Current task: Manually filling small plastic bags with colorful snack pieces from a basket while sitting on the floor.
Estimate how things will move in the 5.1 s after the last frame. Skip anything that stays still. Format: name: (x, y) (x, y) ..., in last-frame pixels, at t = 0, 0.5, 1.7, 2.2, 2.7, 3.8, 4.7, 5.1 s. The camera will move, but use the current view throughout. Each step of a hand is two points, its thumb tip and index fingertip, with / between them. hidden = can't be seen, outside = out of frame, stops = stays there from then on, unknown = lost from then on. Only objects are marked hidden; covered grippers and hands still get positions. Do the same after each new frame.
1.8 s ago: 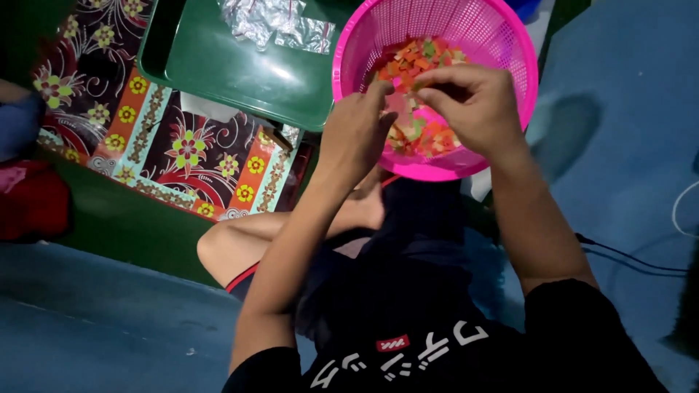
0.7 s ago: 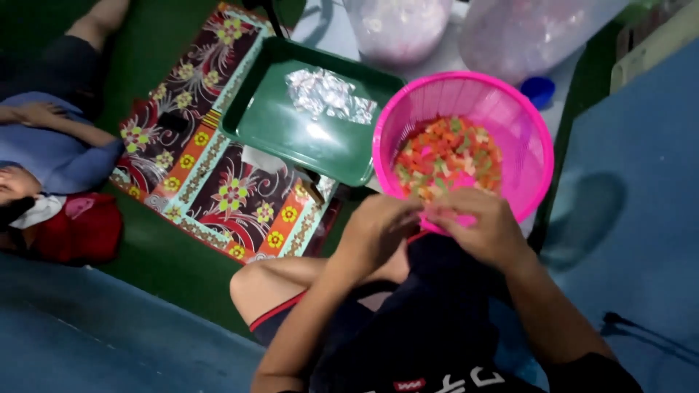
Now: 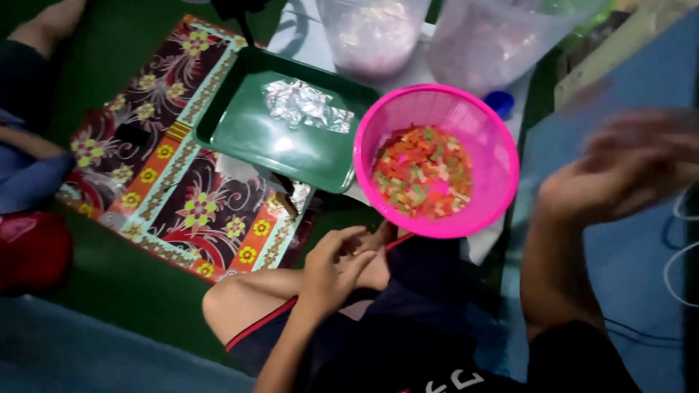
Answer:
small clear plastic bag: hidden hidden (369, 146) (403, 276) (418, 264) (426, 275) (396, 257) (388, 232)
left hand: (371, 257)/(362, 230) (353, 252)/(347, 233) (363, 157)/(362, 156) (389, 279)/(397, 269) (415, 274)/(415, 270) (410, 291)/(419, 283) (389, 268)/(392, 259) (378, 239)/(378, 234)
right hand: (654, 151)/(656, 140) (510, 138)/(516, 123) (424, 284)/(434, 251) (413, 282)/(409, 275) (419, 272)/(422, 261) (452, 261)/(455, 246) (509, 213)/(507, 206) (454, 212)/(456, 206)

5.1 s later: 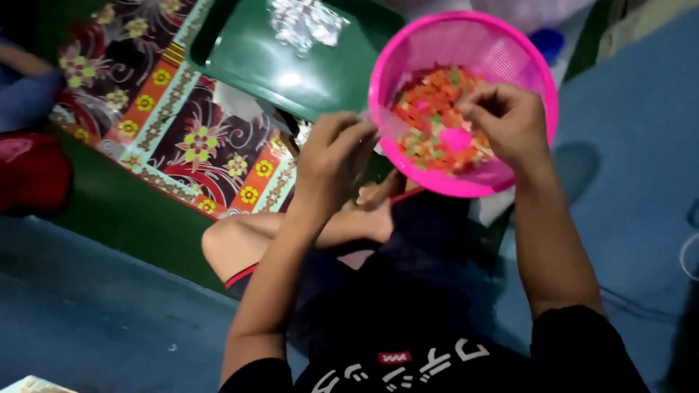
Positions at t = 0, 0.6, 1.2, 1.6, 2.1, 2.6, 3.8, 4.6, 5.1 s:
small clear plastic bag: (387, 124) (393, 133) (384, 124) (383, 126) (383, 133) (385, 118) (359, 150) hidden hidden
left hand: (375, 133)/(375, 126) (383, 143)/(381, 124) (374, 127)/(370, 119) (371, 131)/(369, 122) (371, 136)/(368, 122) (369, 127)/(373, 120) (335, 153)/(341, 145) (341, 165)/(338, 141) (338, 154)/(337, 138)
right hand: (462, 111)/(466, 104) (401, 129)/(390, 110) (419, 154)/(418, 148) (425, 136)/(425, 124) (387, 130)/(383, 110) (376, 145)/(395, 104) (381, 155)/(381, 144) outside (613, 18)/outside

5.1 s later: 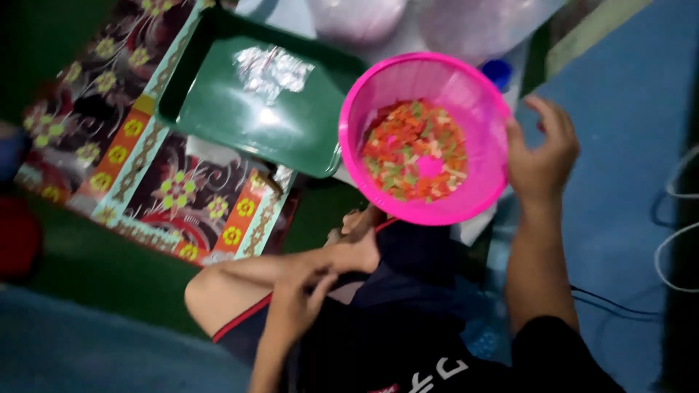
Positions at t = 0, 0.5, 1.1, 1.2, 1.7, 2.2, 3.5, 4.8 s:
small clear plastic bag: hidden hidden (239, 141) (268, 158) (370, 283) (397, 283) (390, 293) (373, 289)
left hand: (332, 278)/(329, 265) (226, 171)/(216, 160) (222, 135)/(223, 136) (232, 151)/(240, 150) (340, 281)/(337, 268) (380, 296)/(383, 287) (382, 313)/(390, 299) (369, 300)/(374, 297)
right hand: (511, 126)/(526, 102) (442, 210)/(445, 210) (369, 296)/(359, 274) (365, 294)/(353, 260) (391, 273)/(388, 264) (399, 283)/(409, 274) (428, 247)/(425, 241) (449, 187)/(451, 177)

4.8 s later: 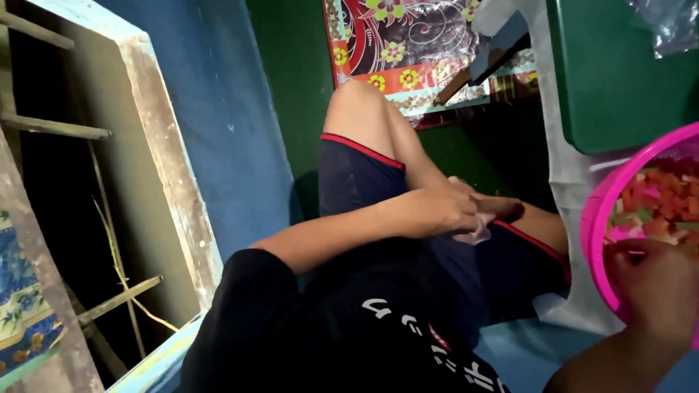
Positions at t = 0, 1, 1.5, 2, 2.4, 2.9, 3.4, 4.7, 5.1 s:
small clear plastic bag: (476, 228) (472, 220) (567, 195) (650, 184) (630, 231) (625, 221) (620, 227) (531, 234) (524, 232)
left hand: (462, 229)/(467, 232) (465, 216)/(473, 214) (528, 206)/(545, 190) (626, 192)/(636, 180) (616, 234)/(652, 216) (599, 216)/(645, 206) (595, 221)/(636, 211) (516, 228)/(529, 219) (513, 231)/(527, 229)
right hand: (613, 251)/(625, 247) (649, 249)/(644, 229) (662, 255)/(663, 249) (687, 258)/outside (659, 243)/(687, 233) (546, 245)/(554, 243) (580, 251)/(598, 250) (538, 244)/(550, 230) (526, 241)/(532, 234)

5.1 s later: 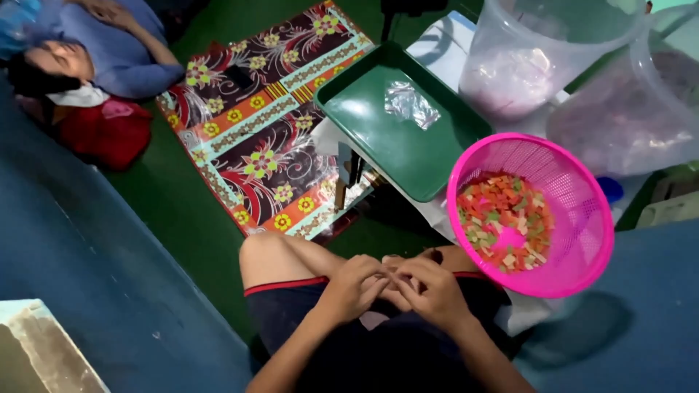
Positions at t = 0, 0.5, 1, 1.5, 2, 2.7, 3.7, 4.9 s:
small clear plastic bag: hidden hidden hidden hidden hidden (408, 267) (427, 273) (424, 280)
left hand: (384, 284)/(389, 276) (393, 294)/(392, 277) (370, 294)/(362, 279) (357, 169)/(356, 161) (353, 86)/(349, 88) (402, 259)/(402, 258) (419, 273)/(415, 273) (409, 285)/(416, 284)
right hand: (399, 283)/(398, 276) (410, 291)/(412, 292) (607, 98)/(594, 108) (446, 237)/(445, 232) (425, 265)/(423, 258) (413, 268)/(405, 242) (422, 270)/(429, 260) (437, 294)/(442, 289)

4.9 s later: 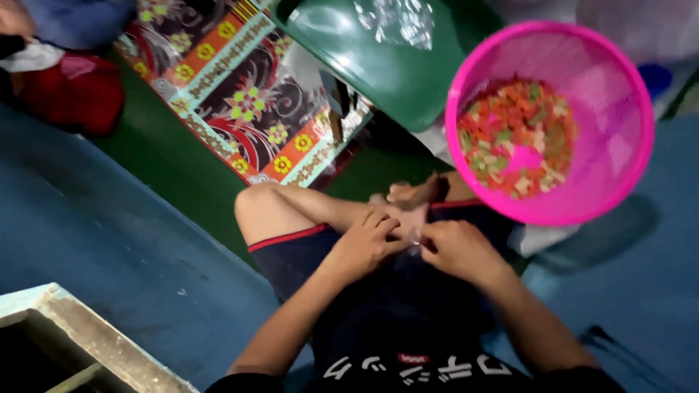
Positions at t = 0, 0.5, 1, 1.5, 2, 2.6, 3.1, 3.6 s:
small clear plastic bag: (413, 238) (406, 254) (402, 240) (402, 232) (437, 159) (439, 154) (420, 155) (421, 162)
left hand: (395, 244)/(403, 242) (408, 273)/(412, 274) (381, 260)/(389, 246) (382, 248)/(388, 237) (429, 169)/(427, 162) (430, 162)/(433, 144) (411, 165)/(412, 148) (413, 170)/(411, 156)
right hand: (426, 252)/(432, 246) (423, 257)/(426, 253) (465, 177)/(467, 129) (475, 167)/(471, 158) (483, 153)/(487, 144) (460, 172)/(459, 150) (445, 180)/(441, 172) (440, 160)/(439, 139)

